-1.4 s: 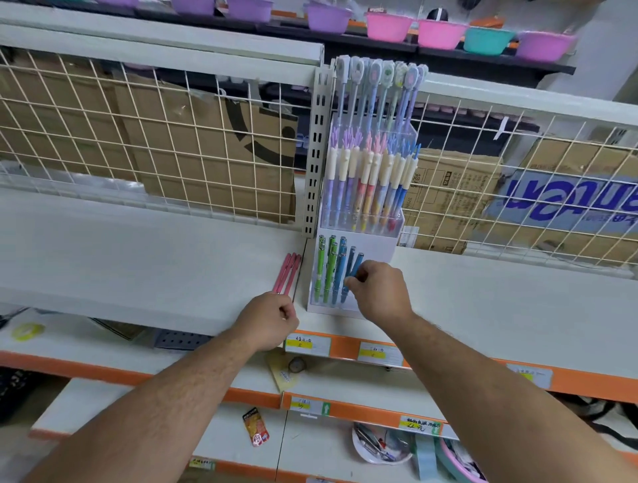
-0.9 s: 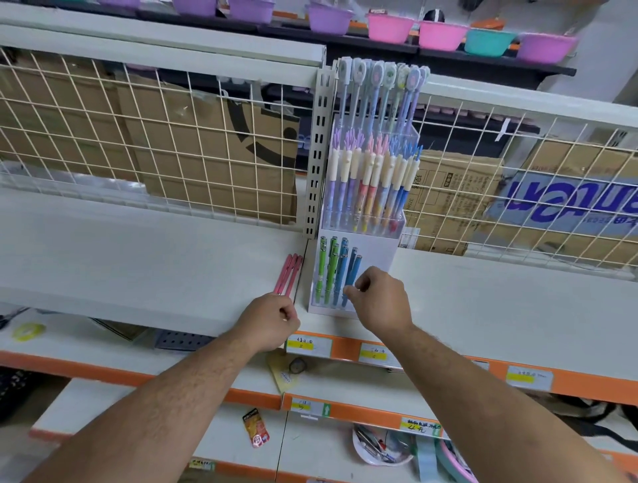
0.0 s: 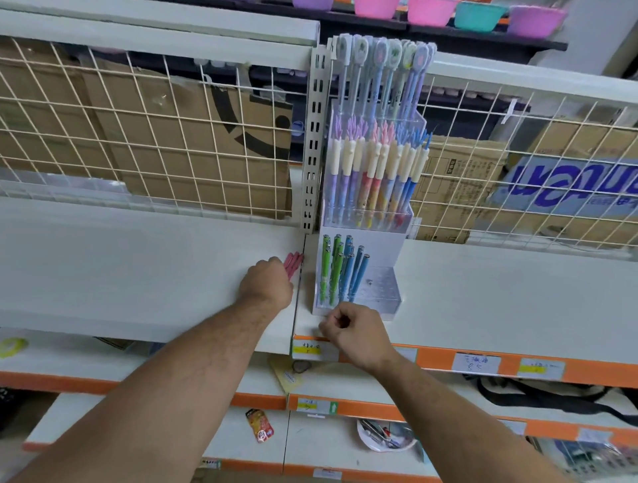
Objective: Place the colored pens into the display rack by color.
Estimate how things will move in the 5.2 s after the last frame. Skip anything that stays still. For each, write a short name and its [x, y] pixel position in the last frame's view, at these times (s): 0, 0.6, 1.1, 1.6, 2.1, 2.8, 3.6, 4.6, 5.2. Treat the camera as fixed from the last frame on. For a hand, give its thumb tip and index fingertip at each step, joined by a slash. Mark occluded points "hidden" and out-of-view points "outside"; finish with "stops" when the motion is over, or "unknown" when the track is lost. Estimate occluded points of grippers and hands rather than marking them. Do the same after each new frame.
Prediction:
pink pen: [296, 265] [287, 264] [324, 304] [387, 327] [397, 251] [365, 261] stops
pink pen: [291, 264] [283, 264] [318, 309] [381, 331] [353, 300] [351, 304] [369, 298] [371, 274] [372, 277]
pink pen: [287, 263] [279, 264] [308, 313] [372, 332] [346, 304] [343, 306] [348, 307] [344, 305] [344, 317]
left hand: [289, 281]/[275, 273] [272, 287]/[271, 281] [311, 325]/[321, 327] [370, 341]/[385, 338] [345, 313]/[355, 318] [345, 314]/[354, 320] [348, 316]/[359, 320] stops
right hand: [325, 323]/[331, 331] [324, 322]/[329, 330] [323, 313]/[335, 327] [373, 333]/[387, 342] [397, 243]/[395, 246] [363, 259]/[360, 263] [366, 297]/[371, 303] [367, 264]/[369, 267] [362, 297]/[362, 305]

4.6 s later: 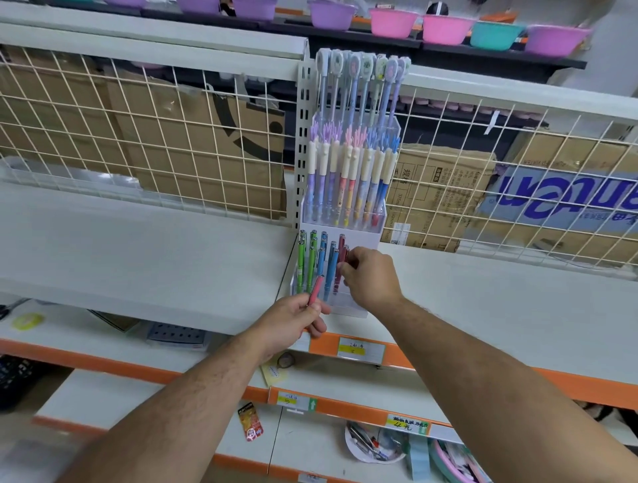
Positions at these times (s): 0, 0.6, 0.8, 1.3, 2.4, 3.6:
pink pen: [313, 296] [312, 306] [315, 305] [325, 291] [344, 266] [341, 275]
left hand: [317, 302]/[328, 309] [320, 306]/[329, 311] [322, 311]/[329, 316] [324, 313]/[330, 314] [325, 324]/[325, 324] [324, 324]/[322, 328]
right hand: [341, 260]/[344, 264] [331, 290]/[329, 297] [316, 299]/[321, 305] [323, 293]/[325, 297] [346, 254]/[347, 254] [346, 266]/[344, 266]

